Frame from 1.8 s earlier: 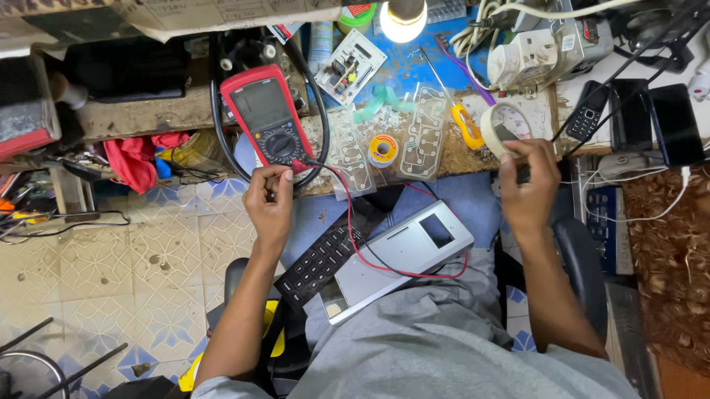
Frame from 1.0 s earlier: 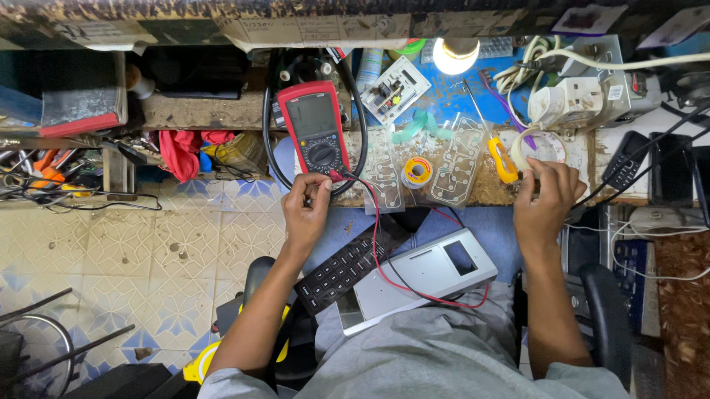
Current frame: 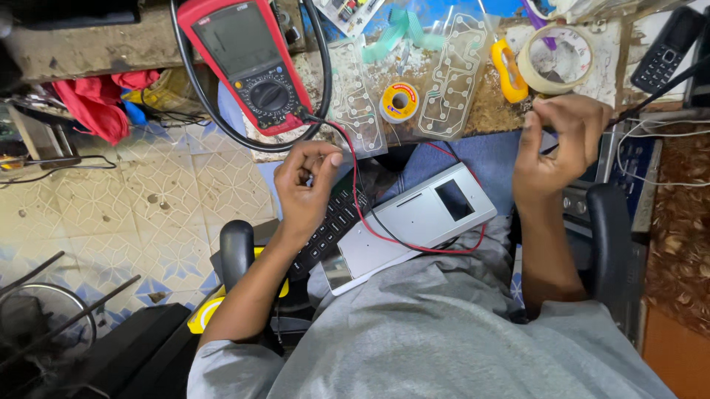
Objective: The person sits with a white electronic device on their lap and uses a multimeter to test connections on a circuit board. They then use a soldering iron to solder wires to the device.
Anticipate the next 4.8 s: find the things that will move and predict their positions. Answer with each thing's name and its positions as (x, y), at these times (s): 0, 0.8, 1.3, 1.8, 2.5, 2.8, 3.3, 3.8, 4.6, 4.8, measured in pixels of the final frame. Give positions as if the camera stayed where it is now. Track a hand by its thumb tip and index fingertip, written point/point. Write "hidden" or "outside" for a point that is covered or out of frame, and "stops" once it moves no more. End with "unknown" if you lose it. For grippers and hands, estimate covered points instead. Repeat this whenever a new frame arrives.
left hand: (335, 155)/(334, 155) (391, 171)/(390, 164) (396, 176)/(397, 174) (411, 165)/(410, 167) (438, 139)/(435, 142) (441, 136)/(439, 136) (447, 139)/(446, 140) (433, 150)/(432, 151) (397, 167)/(396, 168) (374, 161)/(373, 161)
right hand: (537, 111)/(535, 105) (459, 165)/(459, 156) (452, 156)/(455, 145) (487, 125)/(485, 123) (478, 121)/(478, 121) (480, 117)/(480, 117) (455, 138)/(459, 124) (456, 132)/(446, 123) (485, 131)/(495, 141) (477, 144)/(484, 151)

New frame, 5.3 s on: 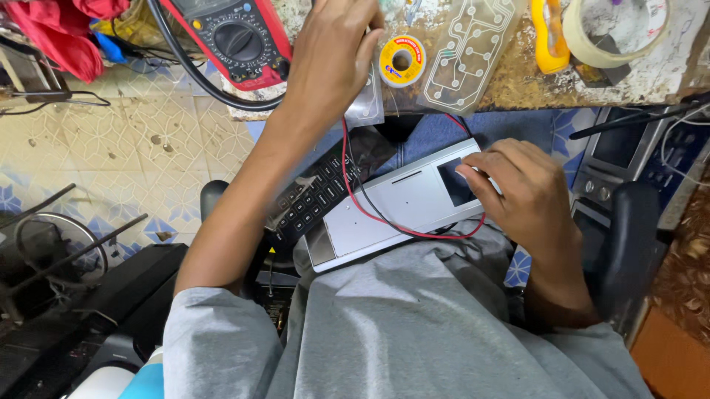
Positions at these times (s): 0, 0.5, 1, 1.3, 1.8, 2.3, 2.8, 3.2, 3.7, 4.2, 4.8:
red multimeter probe: hidden hidden hidden hidden hidden hidden hidden (466, 139) (467, 194) (483, 229) (521, 157)
black multimeter probe: hidden hidden hidden hidden hidden hidden hidden (442, 136) (448, 189) (510, 249) (420, 190)
left hand: (373, 35)/(369, 32) (357, 62)/(355, 14) (288, 130)/(295, 135) (398, 223)/(395, 202) (422, 221)/(421, 203) (436, 232)/(435, 217) (431, 226)/(431, 211) (483, 241)/(477, 226) (554, 387)/(584, 394) (458, 225)/(477, 194) (433, 193)/(423, 180)
right hand: (460, 164)/(471, 165) (491, 160)/(502, 167) (495, 174)/(505, 178) (435, 242)/(434, 230) (495, 138)/(505, 140) (469, 131)/(481, 140) (512, 179)/(523, 182) outside (460, 205)/(453, 182) (475, 240)/(481, 236) (515, 166)/(488, 127)

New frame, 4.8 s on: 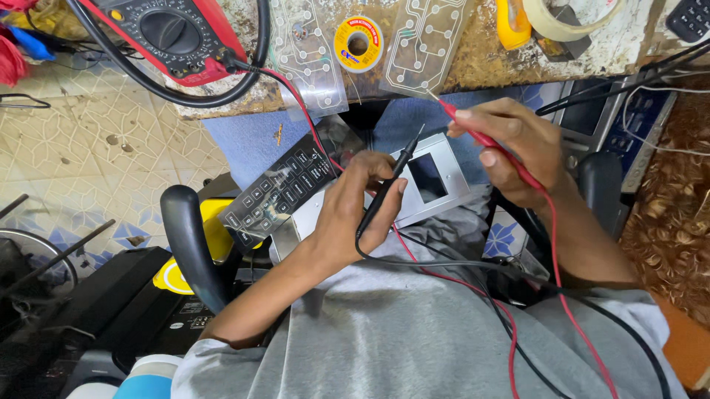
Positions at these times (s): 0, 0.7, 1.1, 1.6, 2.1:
red multimeter probe: (488, 142) (500, 117) (514, 106) (505, 106) (504, 107)
black multimeter probe: (388, 183) (392, 157) (399, 149) (400, 144) (400, 141)
left hand: (402, 185)/(390, 172) (403, 157)/(409, 128) (406, 143)/(412, 121) (407, 136)/(412, 117) (408, 134)/(411, 115)
right hand: (482, 151)/(453, 112) (473, 113)/(478, 84) (475, 97)/(470, 80) (464, 95)/(459, 83) (462, 96)/(455, 83)

